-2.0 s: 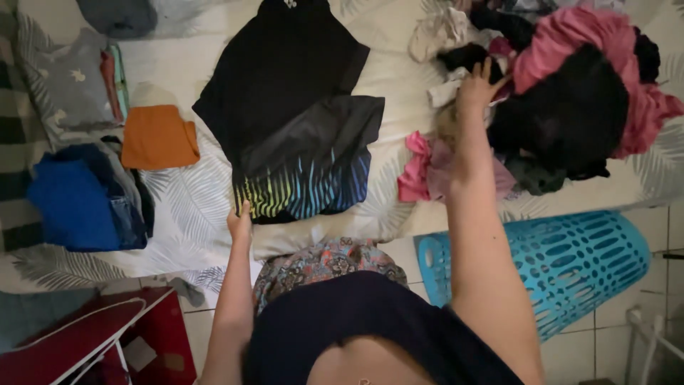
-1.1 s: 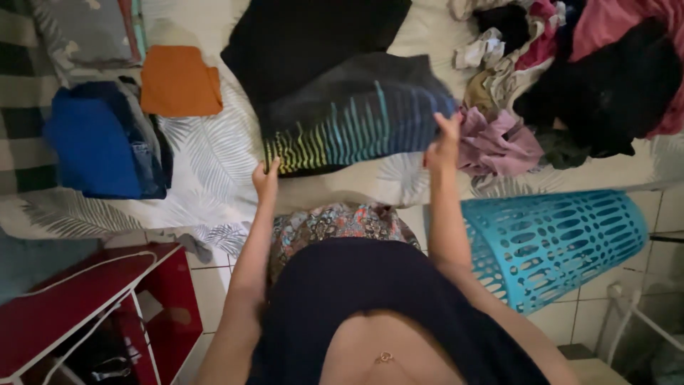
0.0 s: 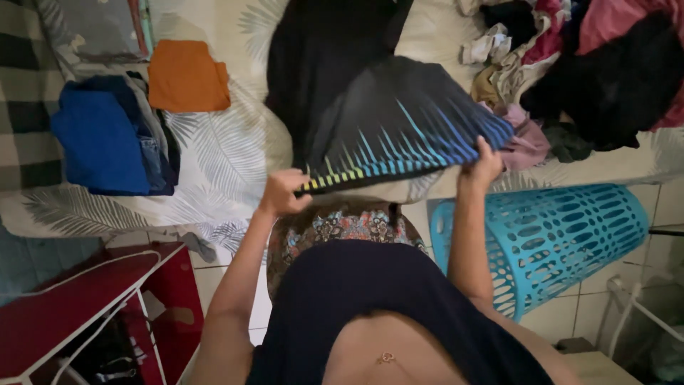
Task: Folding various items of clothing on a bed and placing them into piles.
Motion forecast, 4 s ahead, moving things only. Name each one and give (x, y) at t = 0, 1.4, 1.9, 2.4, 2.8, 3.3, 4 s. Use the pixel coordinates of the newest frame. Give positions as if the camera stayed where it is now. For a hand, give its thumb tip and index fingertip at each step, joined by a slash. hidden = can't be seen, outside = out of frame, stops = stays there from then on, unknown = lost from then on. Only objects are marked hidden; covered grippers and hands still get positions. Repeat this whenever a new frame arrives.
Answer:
black garment with neon stripes: (358, 96) (328, 89) (333, 89) (335, 47) (331, 41) (337, 56) (331, 64)
left hand: (308, 192)/(306, 177) (287, 160)/(294, 153) (307, 90)/(311, 92) (293, 49)/(264, 31) (294, 56)/(288, 43) (285, 69)/(283, 55) (299, 75)/(283, 76)
right hand: (479, 136)/(482, 133) (338, 161)/(315, 134) (370, 116)/(362, 103) (388, 61)/(392, 56) (363, 88)/(376, 68) (396, 84)/(395, 66) (367, 53)/(376, 56)

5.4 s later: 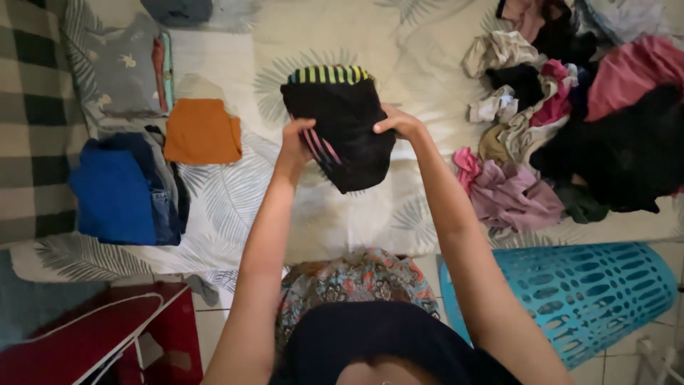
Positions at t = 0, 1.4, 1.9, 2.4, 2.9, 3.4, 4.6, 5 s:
black garment with neon stripes: (342, 125) outside outside outside outside outside outside hidden
black long-sleeved shirt: (620, 155) (620, 155) (620, 155) (620, 155) (620, 155) (600, 193) (416, 174) (414, 184)
left hand: (312, 120)/(320, 113) (331, 136)/(333, 148) (331, 135)/(333, 147) (325, 124)/(327, 136) (348, 188)/(352, 193) (370, 213)/(372, 211) (344, 244)/(353, 220) (317, 248)/(335, 227)
right hand: (376, 130)/(358, 107) outside outside (359, 153)/(362, 137) (473, 223)/(481, 219) (645, 216)/(656, 214) (547, 180)/(542, 162) (526, 155)/(529, 146)

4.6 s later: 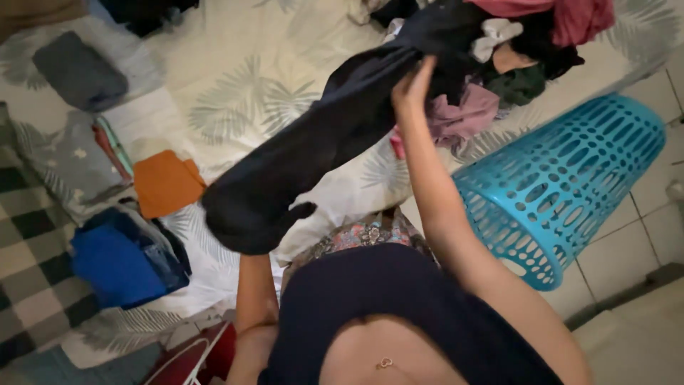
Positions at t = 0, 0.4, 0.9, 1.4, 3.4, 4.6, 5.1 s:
black long-sleeved shirt: (342, 118) (339, 128) (292, 141) (285, 157) (209, 86) (225, 77) (268, 54)
small white sock: (495, 38) (495, 38) (495, 38) (303, 108) (398, 72) stops
left hand: (272, 196)/(263, 171) (256, 210)/(261, 187) (260, 161)/(250, 135) (249, 195)/(238, 167) (72, 129)/(52, 109) (63, 102)/(57, 100) (165, 139)/(193, 129)
right hand: (433, 58)/(419, 45) (392, 45)/(399, 37) (304, 141)/(305, 133) (324, 105)/(331, 103) outside outside unknown

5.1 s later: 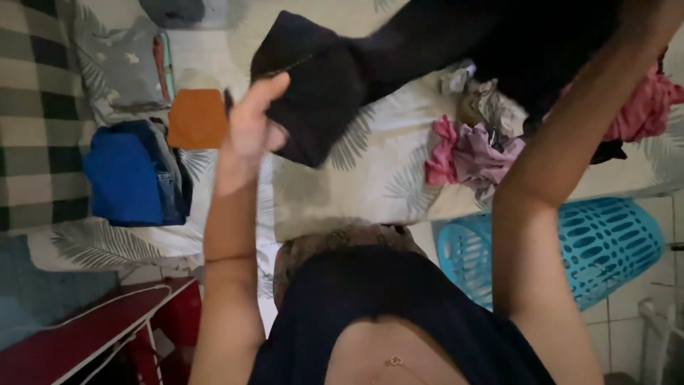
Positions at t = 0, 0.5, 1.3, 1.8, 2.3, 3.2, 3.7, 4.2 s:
black long-sleeved shirt: (438, 43) (351, 125) (346, 133) (342, 106) (340, 114) (345, 130) (331, 93) (286, 9)
left hand: (280, 77)/(304, 78) (261, 166)/(272, 156) (245, 203)/(248, 198) (266, 116)/(250, 105) (312, 148)/(315, 151) (237, 191)/(259, 189) (241, 133)/(228, 126) (64, 51)/(54, 31)

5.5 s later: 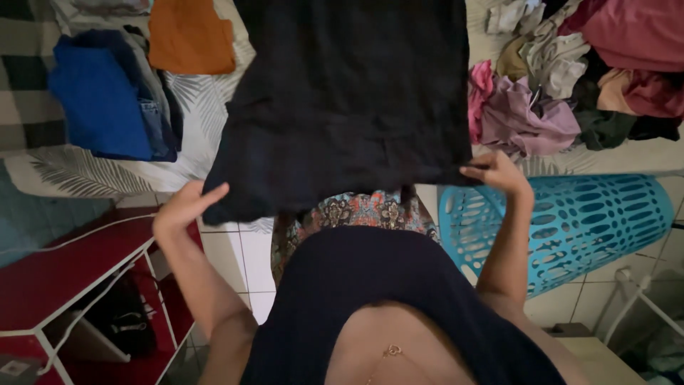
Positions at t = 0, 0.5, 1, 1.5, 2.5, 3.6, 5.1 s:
black long-sleeved shirt: (353, 102) (352, 60) (356, 60) (351, 56) (359, 58) (352, 62) outside
left hand: (226, 187)/(228, 193) (227, 48)/(235, 55) (249, 80)/(259, 81) (281, 97)/(289, 92) (255, 113)/(256, 97) (239, 131)/(245, 116) outside
right hand: (464, 171)/(470, 170) (450, 68)/(454, 59) (446, 57)/(459, 47) (374, 97)/(365, 80) (434, 80)/(445, 90) (458, 76)/(459, 71) outside

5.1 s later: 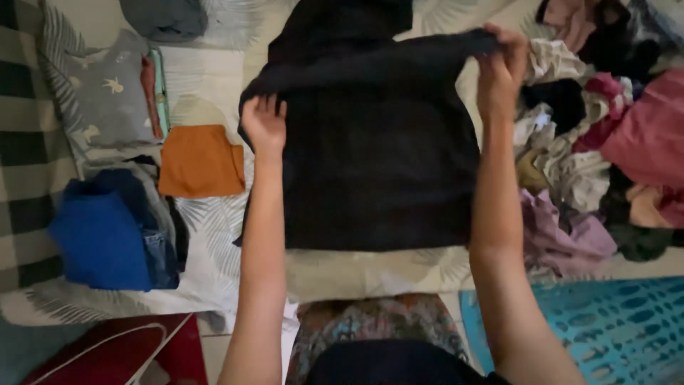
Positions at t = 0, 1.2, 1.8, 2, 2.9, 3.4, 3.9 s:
black long-sleeved shirt: (358, 144) (365, 152) (367, 145) (366, 148) (369, 178) (360, 183) (353, 182)
left hand: (254, 100)/(258, 94) (284, 124)/(257, 98) (256, 48)/(252, 55) (274, 51)/(264, 51) (263, 203)/(271, 196) (283, 220)/(277, 201) (283, 215)/(279, 204)
right hand: (495, 47)/(502, 38) (470, 103)/(473, 112) (493, 73)/(491, 84) (483, 77)/(485, 78) (479, 177)/(484, 183) (447, 154)/(461, 162) (334, 135)/(339, 117)

